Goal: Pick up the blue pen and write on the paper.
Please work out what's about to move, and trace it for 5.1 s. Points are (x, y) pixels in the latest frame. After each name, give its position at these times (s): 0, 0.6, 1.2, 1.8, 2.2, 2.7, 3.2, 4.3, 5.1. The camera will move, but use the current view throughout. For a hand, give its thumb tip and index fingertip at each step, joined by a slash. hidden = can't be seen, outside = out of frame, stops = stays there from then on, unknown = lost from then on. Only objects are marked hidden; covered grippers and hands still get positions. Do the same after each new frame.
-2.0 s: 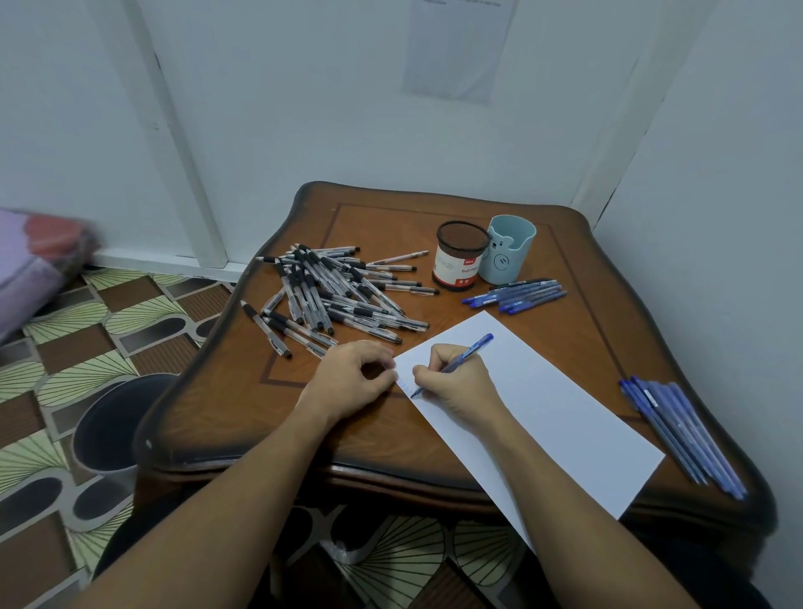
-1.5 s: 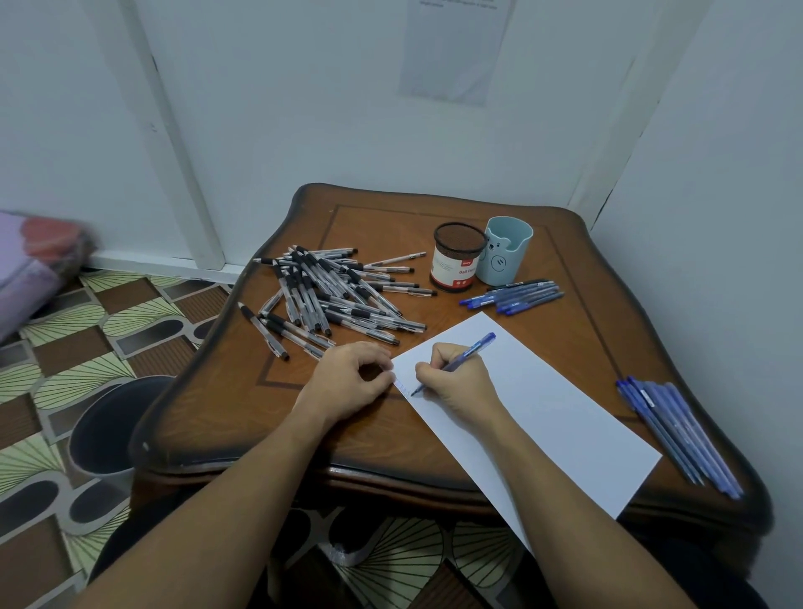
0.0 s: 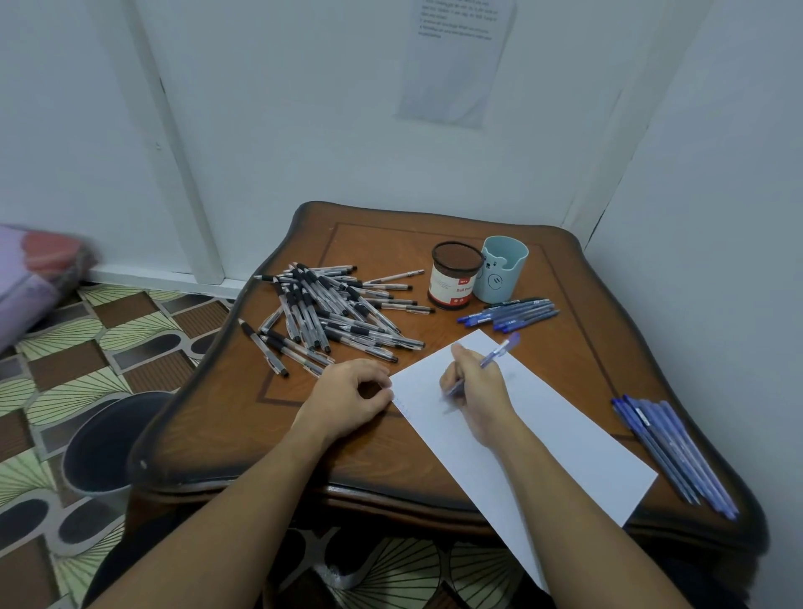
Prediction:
blue ballpoint pen: (482, 364) (449, 370) (627, 396) hidden hidden hidden hidden hidden hidden
blue ballpoint pen: (529, 321) (529, 321) (529, 321) (529, 321) (529, 321) (524, 322) (506, 349) (454, 387) (455, 384)
right hand: (452, 343)/(439, 372) (441, 338)/(428, 342) (616, 390)/(615, 378) (601, 382)/(599, 361) (524, 338)/(512, 320) (513, 328)/(510, 332) (472, 321)/(473, 300) (416, 387)/(430, 405) (416, 391)/(435, 406)

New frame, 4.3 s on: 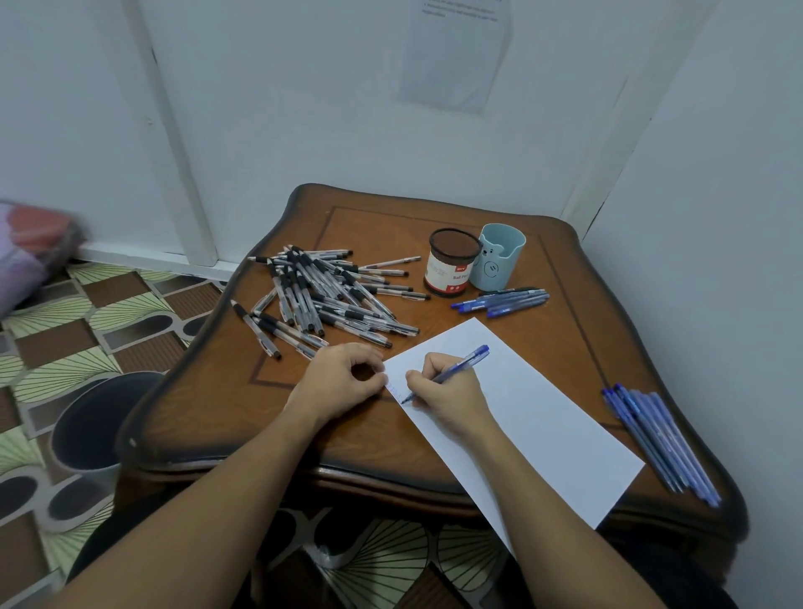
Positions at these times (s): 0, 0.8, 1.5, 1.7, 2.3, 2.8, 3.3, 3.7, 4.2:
blue ballpoint pen: (448, 373) (449, 370) (449, 372) (449, 373) (451, 371) (457, 362) (472, 358) (659, 404) hidden
right hand: (410, 372)/(423, 391) (410, 376)/(428, 391) (412, 376)/(430, 392) (412, 377)/(428, 394) (415, 370)/(429, 387) (454, 335)/(434, 348) (457, 336)/(445, 334) (638, 387)/(640, 380) (630, 377)/(638, 366)

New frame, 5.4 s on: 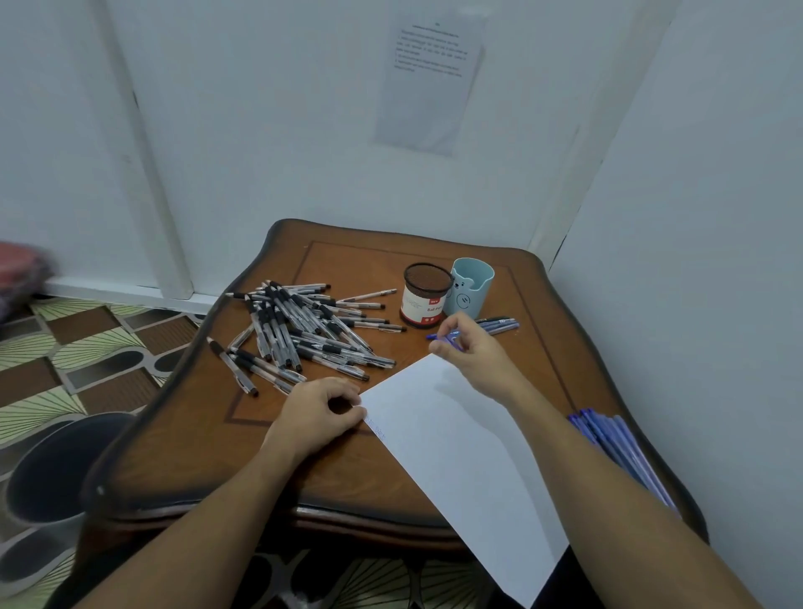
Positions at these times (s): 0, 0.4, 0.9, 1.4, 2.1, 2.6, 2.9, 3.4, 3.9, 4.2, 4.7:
blue ballpoint pen: (470, 342) (447, 369) (434, 403) (428, 407) (430, 406) (429, 406) (430, 408) (434, 404) (437, 395) (433, 392) (468, 390)
right hand: (429, 338)/(435, 337) (454, 334)/(419, 364) (380, 399)/(395, 415) (388, 416)/(406, 431) (390, 412)/(405, 428) (392, 414)/(406, 429) (393, 415)/(407, 430) (396, 404)/(409, 423) (432, 361)/(413, 370) (421, 359)/(411, 373) (457, 375)/(456, 349)

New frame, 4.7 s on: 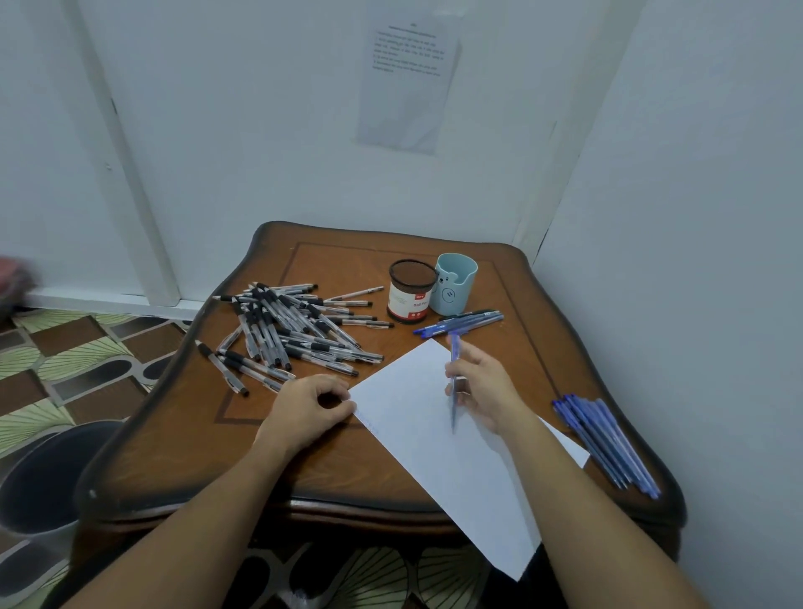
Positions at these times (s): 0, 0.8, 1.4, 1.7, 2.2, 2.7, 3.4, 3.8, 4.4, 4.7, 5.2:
blue ballpoint pen: (454, 380) (606, 434) hidden hidden hidden hidden hidden hidden hidden hidden hidden
blue ballpoint pen: hidden hidden hidden (445, 334) (436, 322) (442, 347) (425, 396) stops
right hand: (443, 366)/(441, 342) (581, 408)/(588, 389) (458, 339)/(443, 324) (443, 335)/(437, 332) (435, 322)/(418, 296) (438, 315)/(419, 332) (378, 399)/(392, 414) (382, 410)/(398, 423) stops

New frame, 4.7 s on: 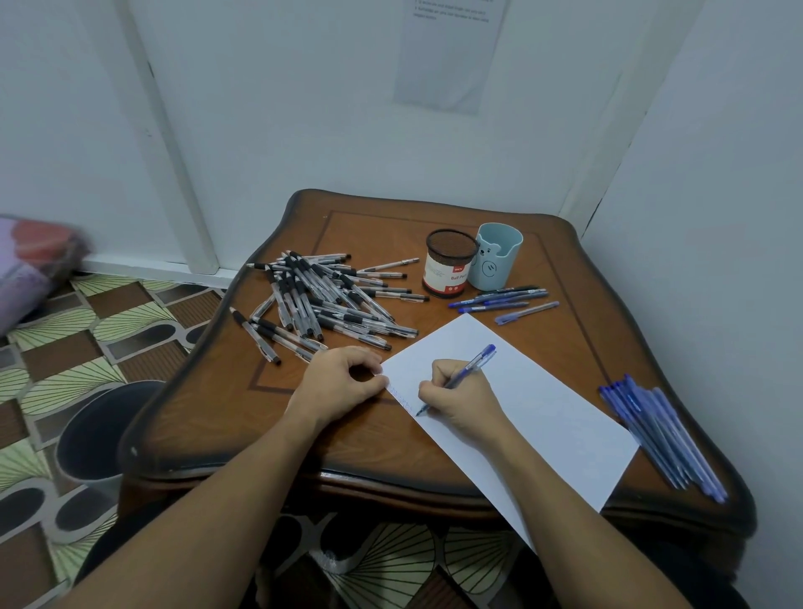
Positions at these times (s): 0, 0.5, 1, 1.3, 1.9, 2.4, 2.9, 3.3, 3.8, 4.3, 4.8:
blue ballpoint pen: (458, 378) (458, 378) (462, 376) (476, 357) (448, 370) (613, 379) (679, 435) hidden hidden hidden hidden
clear blue ballpoint pen: (527, 311) (527, 311) (527, 311) (527, 311) (527, 311) (527, 311) (527, 311) (527, 311) (502, 325) (513, 337) (486, 366)
translucent blue pen cap: (506, 319) (506, 319) (506, 319) (506, 319) (506, 319) (506, 319) (506, 319) (506, 319) (479, 318) (454, 348) (454, 348)
right hand: (421, 387)/(437, 401) (421, 387)/(437, 401) (424, 380)/(439, 396) (464, 332)/(445, 364) (439, 342)/(423, 349) (599, 365)/(600, 353) (655, 382)/(650, 385) (530, 326)/(506, 315) (484, 317)/(486, 321) (503, 337)/(494, 315) (465, 332)/(442, 363)

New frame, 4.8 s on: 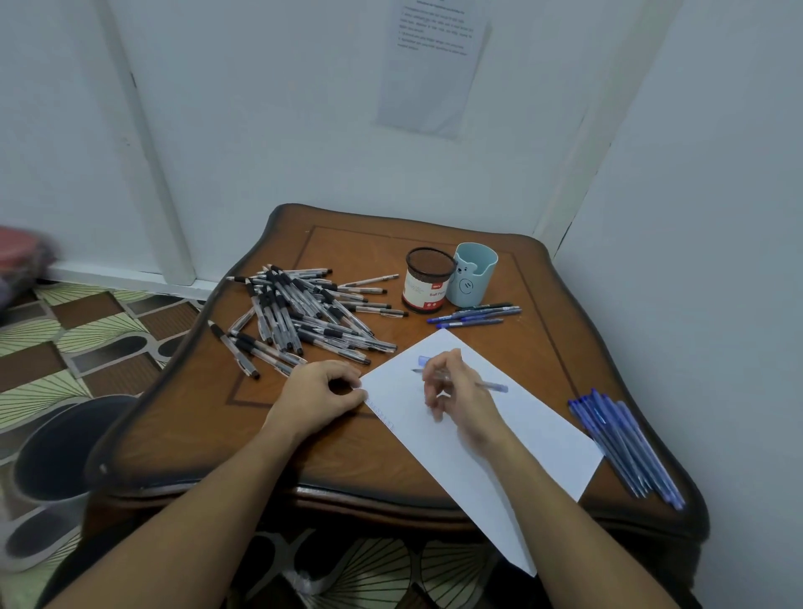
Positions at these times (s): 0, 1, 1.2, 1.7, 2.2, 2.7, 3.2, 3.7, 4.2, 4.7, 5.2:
clear blue ballpoint pen: (462, 380) (437, 400) (439, 400) (443, 397) (436, 401) (437, 401) (441, 398) (440, 400) (441, 399) (455, 388) (459, 364)
right hand: (442, 348)/(420, 377) (405, 404)/(422, 419) (408, 405)/(425, 419) (409, 397)/(421, 414) (404, 403)/(418, 420) (403, 400)/(419, 417) (407, 399)/(423, 416) (407, 401)/(424, 418) (410, 400)/(423, 415) (419, 380)/(426, 398) (439, 358)/(438, 337)

